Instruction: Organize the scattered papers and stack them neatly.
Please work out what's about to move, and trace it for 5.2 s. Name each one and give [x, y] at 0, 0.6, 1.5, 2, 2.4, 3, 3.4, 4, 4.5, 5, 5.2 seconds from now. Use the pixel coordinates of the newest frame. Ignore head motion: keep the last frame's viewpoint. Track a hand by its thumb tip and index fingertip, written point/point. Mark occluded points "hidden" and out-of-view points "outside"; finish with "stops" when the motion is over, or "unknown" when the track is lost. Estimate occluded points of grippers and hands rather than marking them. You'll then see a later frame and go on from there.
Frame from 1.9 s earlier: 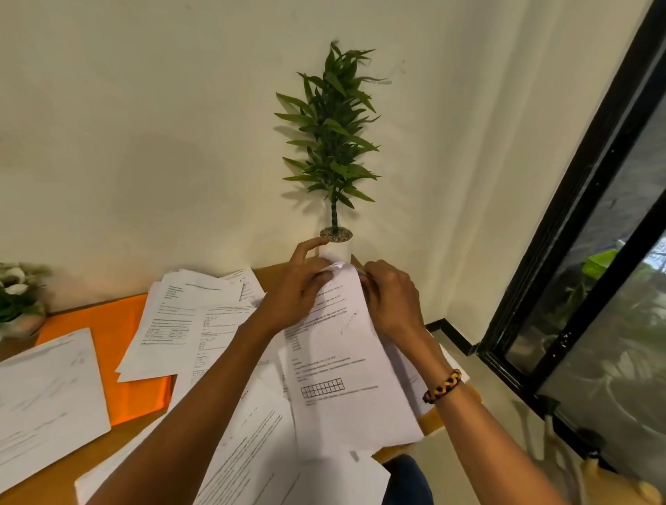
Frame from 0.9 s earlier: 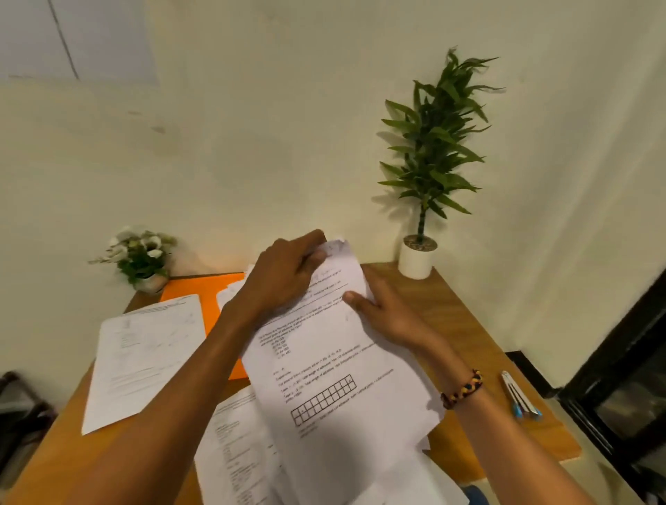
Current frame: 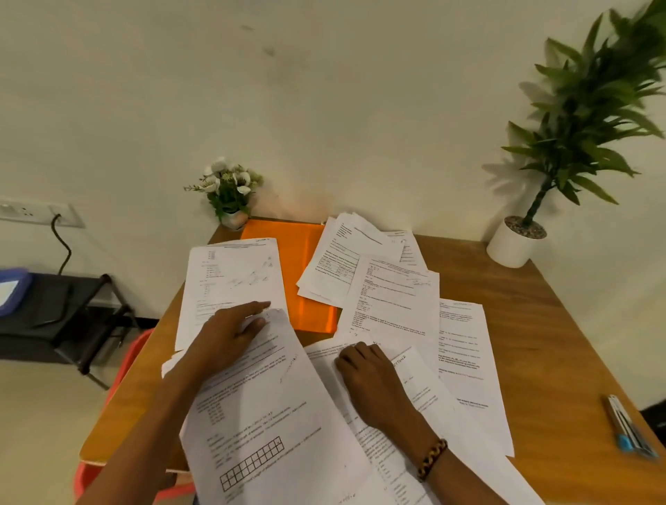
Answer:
paper stack with grid diagram: [273, 422] [291, 432] [324, 408] [314, 354] [302, 310] [298, 244] [318, 231] [321, 264] [326, 262] [338, 259] [336, 276]
printed question sheet: [385, 458] [416, 430] stops
white printed sheet: [442, 422] [445, 420] [470, 427] hidden hidden hidden hidden hidden hidden hidden hidden
left hand: [264, 323]/[270, 311] [300, 332]/[291, 342] [327, 315]/[325, 308] [297, 269]/[292, 264] [268, 235]/[262, 240] [219, 197]/[219, 205] [270, 241]/[260, 239] [287, 273]/[275, 259] [286, 308]/[288, 290] [297, 284]/[296, 269] [311, 280]/[308, 266]
right hand: [349, 380]/[341, 371] [354, 351]/[370, 333] [340, 309]/[334, 311] [338, 328]/[347, 315] [357, 307]/[373, 284] [341, 270]/[355, 244] [367, 254]/[371, 245] [361, 271]/[368, 261] [367, 279]/[367, 267] [378, 289]/[391, 274] [366, 316]/[382, 292]

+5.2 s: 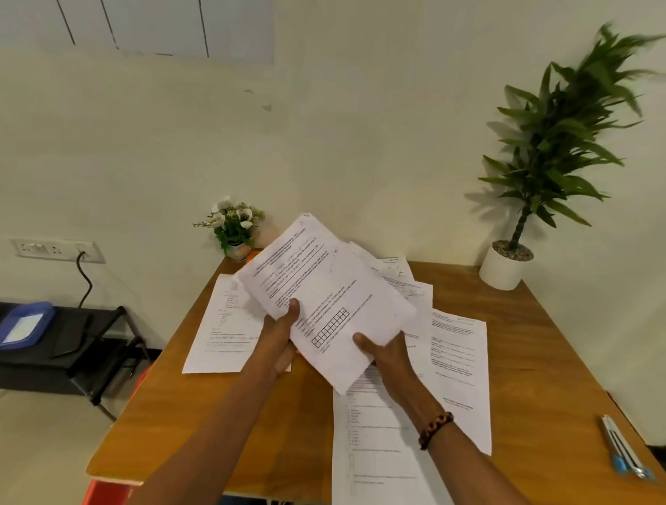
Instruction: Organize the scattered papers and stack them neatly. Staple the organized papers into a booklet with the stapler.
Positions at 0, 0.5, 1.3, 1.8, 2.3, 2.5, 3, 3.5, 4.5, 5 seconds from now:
paper stack with grid diagram: [326, 300] [344, 310] [336, 299] [364, 353] [394, 398] [400, 402] [407, 405] [411, 398] [435, 416] [438, 420]
blue and silver stapler: [623, 449] [623, 449] [623, 449] [623, 449] [623, 449] [623, 449] [623, 449] [623, 449] [623, 449] [586, 424]
left hand: [301, 303]/[300, 291] [322, 295]/[321, 280] [291, 267]/[299, 268] [314, 277]/[327, 272] [361, 310]/[363, 299] [372, 314]/[376, 306] [403, 308]/[401, 305] [470, 341]/[468, 345] [502, 376]/[497, 384] [512, 381]/[504, 390]
right hand: [353, 337]/[371, 314] [364, 297]/[362, 280] [364, 300]/[369, 291] [388, 355]/[391, 329] [428, 338]/[433, 322] [435, 346]/[446, 327] [461, 370]/[470, 350] [484, 352]/[489, 346] [525, 371]/[533, 362] [590, 434]/[615, 413]

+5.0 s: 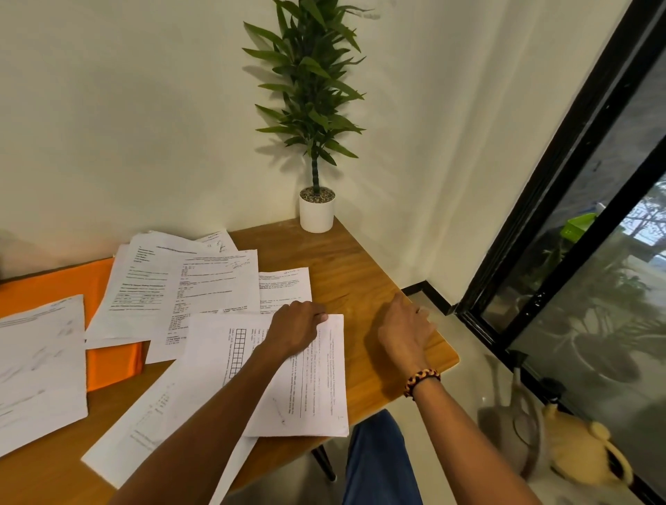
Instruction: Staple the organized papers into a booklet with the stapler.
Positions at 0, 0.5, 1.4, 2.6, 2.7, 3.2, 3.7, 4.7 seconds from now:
paper stack with grid diagram: [273, 377] [277, 380] [280, 388] [275, 390] [276, 390] [277, 391] [276, 393] [290, 402]
blue and silver stapler: [386, 320] [362, 314] [357, 312] [347, 326] [347, 327] [350, 333] hidden hidden
left hand: [325, 312]/[322, 322] [330, 319]/[324, 330] [340, 326]/[341, 327] [339, 333]/[338, 342] [340, 333]/[338, 345] [345, 336]/[340, 346] [342, 335]/[336, 348] [339, 329]/[333, 345]
right hand: [386, 326]/[398, 303] [368, 308]/[360, 302] [368, 281]/[354, 295] [343, 304]/[341, 312] [345, 303]/[343, 315] [345, 324]/[346, 326] [346, 326]/[348, 330] [351, 305]/[344, 318]

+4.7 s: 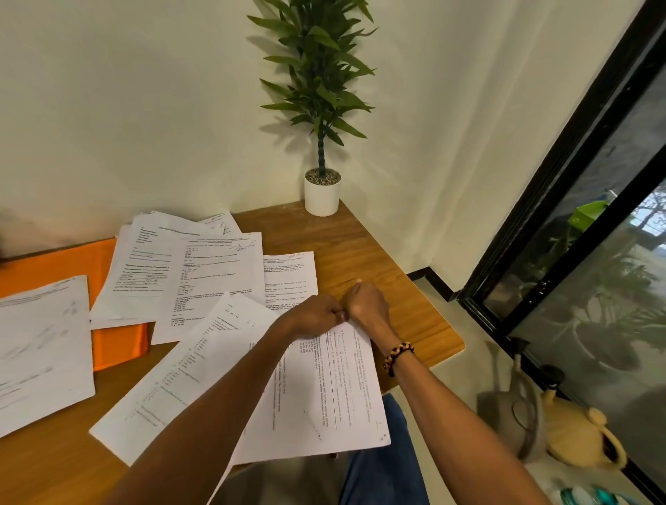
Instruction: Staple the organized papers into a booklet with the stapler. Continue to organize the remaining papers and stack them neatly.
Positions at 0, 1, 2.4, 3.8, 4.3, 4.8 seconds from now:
paper stack with grid diagram: [297, 385] [327, 330] [390, 327] [362, 301] stops
blue and silver stapler: hidden [402, 269] hidden [370, 285] stops
printed question sheet: [177, 385] [177, 385] [177, 385] [216, 388] [213, 364] [225, 363]
left hand: [346, 314]/[339, 330] [294, 251]/[300, 263] [335, 277]/[328, 266] [258, 296]/[251, 282] [233, 285]/[223, 269] [220, 294]/[211, 282]
right hand: [357, 290]/[351, 303] [369, 265]/[388, 269] [359, 281]/[374, 269] [263, 311]/[278, 278] [240, 308]/[245, 282] [230, 308]/[233, 282]

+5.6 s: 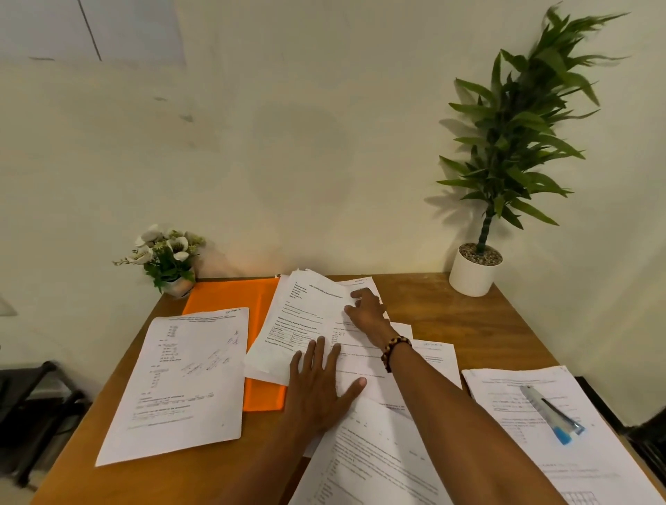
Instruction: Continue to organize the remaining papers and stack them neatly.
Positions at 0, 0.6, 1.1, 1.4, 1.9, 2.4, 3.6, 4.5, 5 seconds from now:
paper stack with printed table: [300, 323] [308, 311] [329, 259] [340, 254] [361, 244] [397, 250] outside outside outside
left hand: [362, 378]/[337, 340] [361, 377]/[337, 339] [358, 375]/[336, 338] [355, 375]/[335, 344] [345, 368]/[327, 355] [335, 357]/[321, 333] [291, 340]/[258, 356] [187, 431]/[169, 453] [183, 419]/[168, 442]
right hand: [345, 309]/[352, 298] [366, 293]/[365, 289] [382, 229]/[383, 235] [388, 205]/[390, 215] [411, 180]/[414, 192] [449, 171]/[450, 192] [319, 357]/[351, 376] [247, 415]/[243, 404] [220, 446]/[216, 395]

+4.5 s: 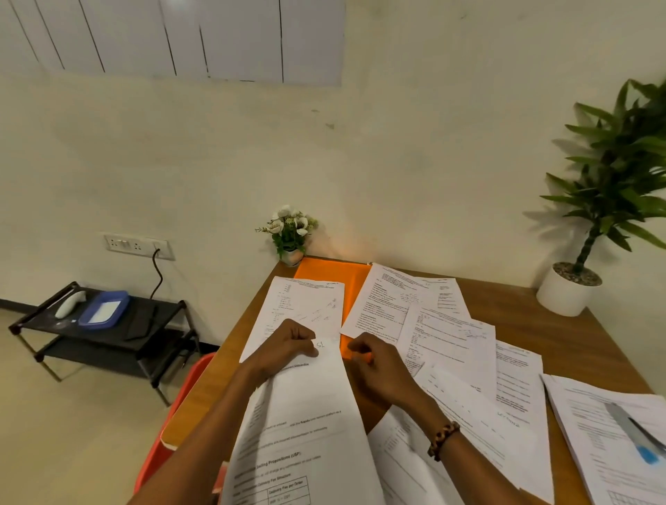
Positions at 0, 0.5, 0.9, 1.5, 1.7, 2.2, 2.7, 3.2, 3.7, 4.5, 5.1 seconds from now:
paper stack with printed table: [297, 437] [289, 426] [289, 416] [298, 417] [312, 414] [339, 402] [361, 396] [390, 408] [417, 437] [460, 454] [469, 467]
printed sheet with diagonal handwriting: [297, 310] [297, 310] [296, 309] [287, 323] [277, 344] stops
printed question sheet: [458, 437] [458, 437] [458, 437] [458, 437] [458, 437] [458, 437] [458, 437] [458, 437] [503, 472] [439, 468] [396, 466]
printed sheet with corner scribble: [450, 352] [450, 352] [450, 352] [450, 352] [450, 352] [450, 352] [450, 332] [446, 320] [451, 326] stops
left hand: [318, 345]/[308, 354] [311, 341]/[295, 357] [312, 336]/[300, 346] [327, 338]/[324, 344] [340, 339]/[336, 340] [365, 335]/[367, 325] [392, 335]/[396, 326] [426, 353]/[428, 351] [465, 378]/[464, 361] [497, 388]/[489, 375] [480, 379]/[475, 368]
right hand: [352, 353]/[349, 345] [324, 374]/[323, 338] [321, 364]/[317, 333] [346, 341]/[335, 329] [366, 331]/[365, 317] [391, 332]/[383, 323] [419, 337]/[422, 324] [459, 343]/[462, 330] [504, 402]/[535, 380] [514, 393]/[516, 380] [530, 380]/[537, 383]

